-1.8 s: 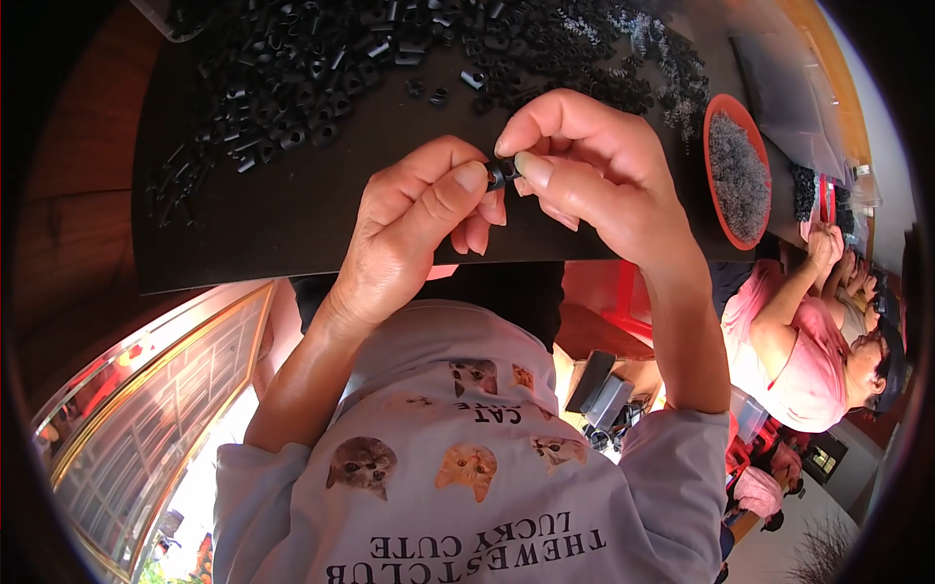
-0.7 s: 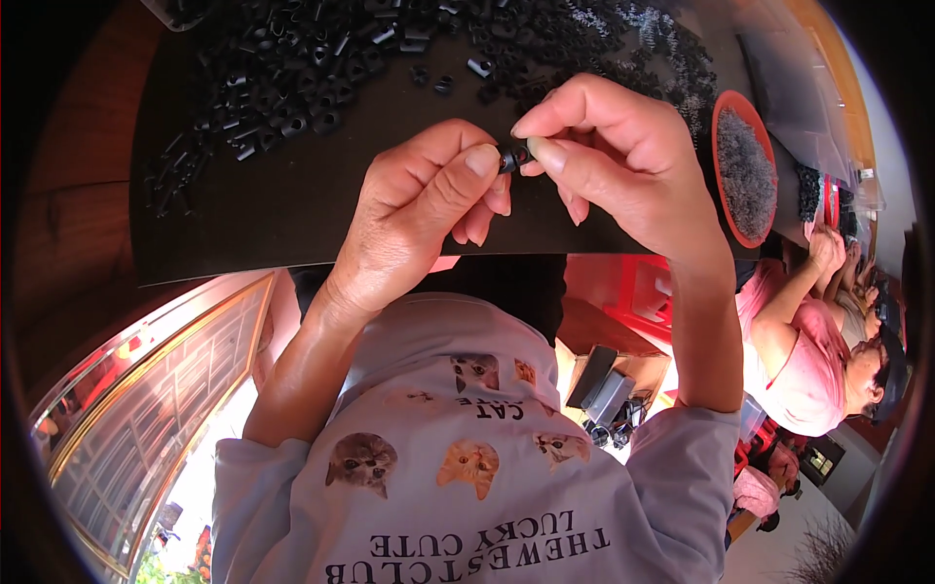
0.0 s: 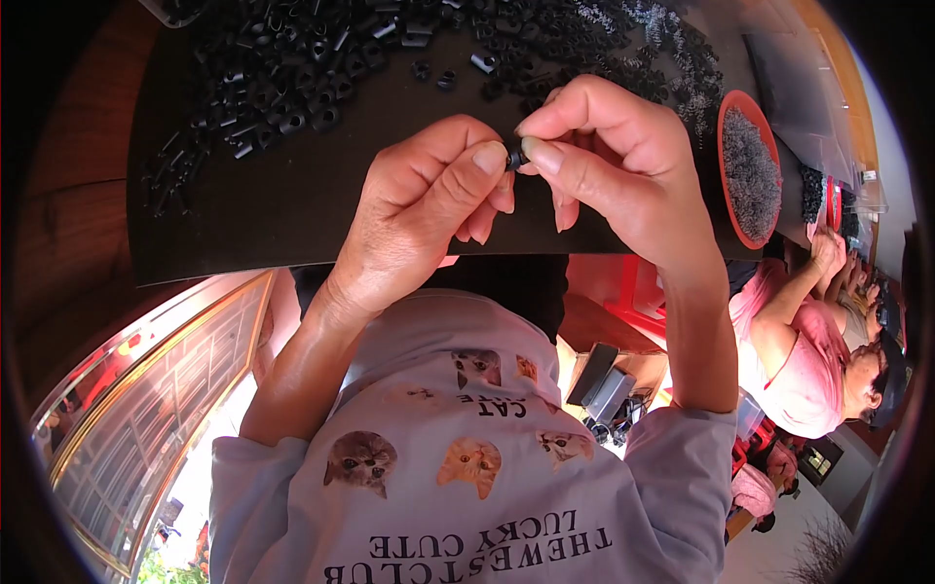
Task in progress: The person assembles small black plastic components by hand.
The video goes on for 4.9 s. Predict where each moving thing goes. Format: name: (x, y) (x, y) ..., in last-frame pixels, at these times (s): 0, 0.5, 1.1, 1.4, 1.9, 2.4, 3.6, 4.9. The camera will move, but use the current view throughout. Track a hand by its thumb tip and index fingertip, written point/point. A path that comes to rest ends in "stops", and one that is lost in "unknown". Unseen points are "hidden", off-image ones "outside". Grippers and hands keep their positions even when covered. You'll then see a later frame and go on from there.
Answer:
black plastic barrel housing: (510, 155) (512, 151) (505, 137) (512, 129) (513, 155) (512, 151) hidden hidden
small black plastic plunger: (522, 152) (521, 146) (512, 133) (520, 122) (520, 140) (520, 136) hidden hidden
left hand: (492, 146)/(509, 176) (500, 144)/(512, 172) (494, 132)/(509, 158) (487, 124)/(509, 155) (488, 144)/(512, 167) (488, 148)/(510, 167) (517, 163)/(521, 201) (462, 121)/(489, 139)
right hand: (534, 147)/(532, 144) (532, 146)/(528, 142) (525, 125)/(525, 131) (505, 168)/(528, 127) (510, 178)/(553, 149) (507, 177)/(547, 144) (490, 58)/(487, 54) (523, 124)/(529, 80)

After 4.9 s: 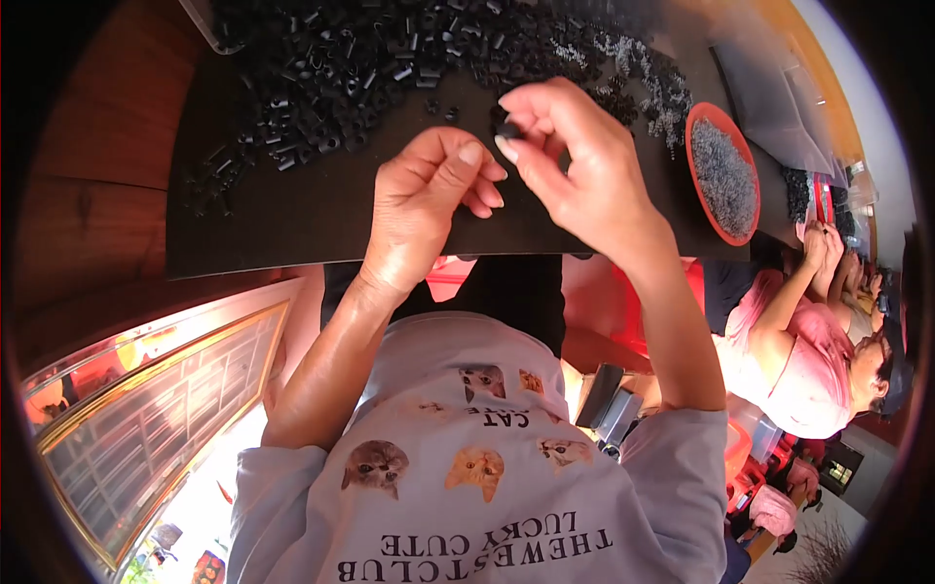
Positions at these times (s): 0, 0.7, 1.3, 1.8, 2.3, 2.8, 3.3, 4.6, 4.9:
black plastic barrel housing: (510, 131) (485, 149) (497, 172) (498, 173) (503, 168) stops
small metal spring: hidden hidden hidden hidden hidden hidden (511, 148) (502, 165) (504, 168)
left hand: (466, 141)/(487, 156) (476, 150)/(497, 161) (491, 172)/(503, 183) (491, 175)/(504, 182) (494, 173)/(508, 180) (493, 171)/(504, 181) (480, 163)/(503, 169) stops
right hand: (512, 142)/(514, 106) (594, 137)/(589, 115) (614, 104)/(612, 98) (645, 87)/(637, 80) (644, 85)/(632, 79) (642, 89)/(631, 80) (522, 135)/(520, 142) (506, 188)/(499, 136) (507, 178)/(502, 141)

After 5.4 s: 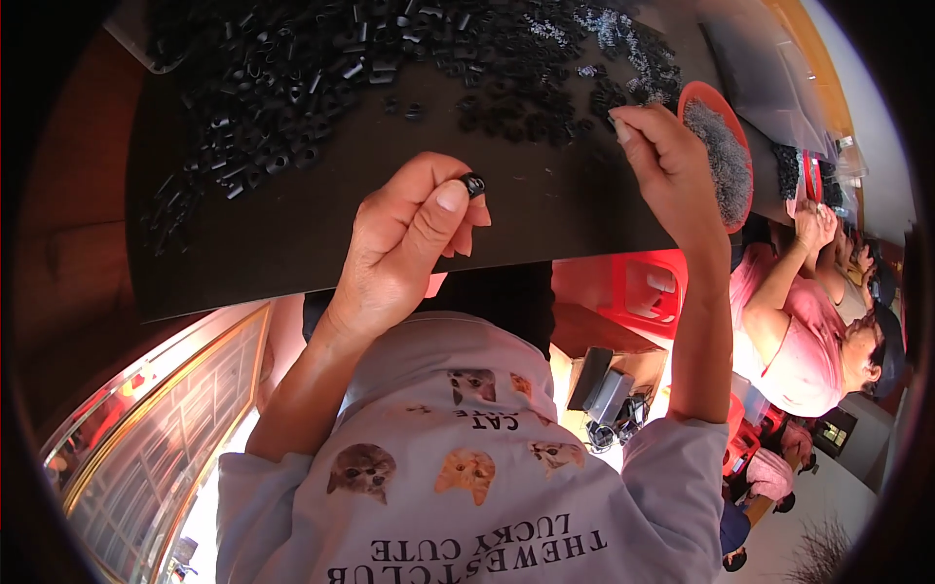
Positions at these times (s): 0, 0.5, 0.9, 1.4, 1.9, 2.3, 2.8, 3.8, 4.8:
black plastic barrel housing: (470, 185) (469, 185) (470, 191) (476, 195) (479, 191) (478, 188) (472, 184) (470, 163) hidden
small black plastic plunger: hidden (586, 122) (503, 169) (489, 187) (491, 182) (491, 183) (481, 180) (475, 153) hidden
left hand: (458, 184)/(479, 197) (462, 186)/(474, 204) (457, 185)/(474, 204) (458, 188)/(476, 214) (461, 183)/(478, 212) (460, 182)/(481, 208) (463, 182)/(476, 204) (450, 162)/(474, 175) (454, 182)/(475, 216)
right hand: (623, 127)/(617, 115) (586, 122)/(597, 119) (522, 169)/(523, 163) (506, 182)/(509, 181) (507, 177)/(511, 177) (511, 176)/(509, 174) (501, 177)/(506, 184) (465, 214)/(484, 147) unknown

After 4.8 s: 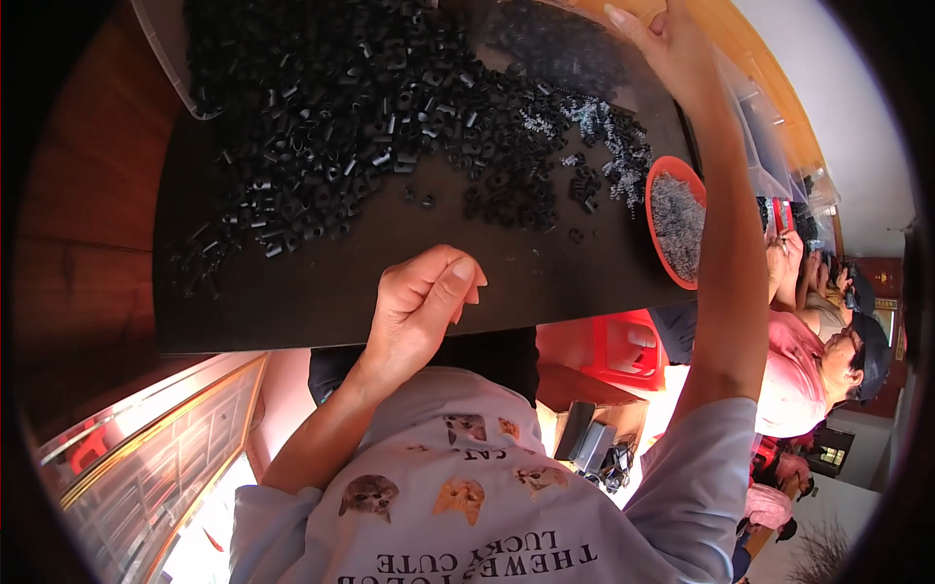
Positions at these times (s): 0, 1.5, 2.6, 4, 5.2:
left hand: (463, 260)/(477, 286) (490, 276)/(482, 290) (455, 247)/(471, 274) (453, 245)/(472, 267) (463, 254)/(475, 277)
right hand: (621, 8)/outside (458, 145)/(420, 123) (564, 254)/(574, 234) (554, 178)/(544, 157) (574, 184)/(566, 165)

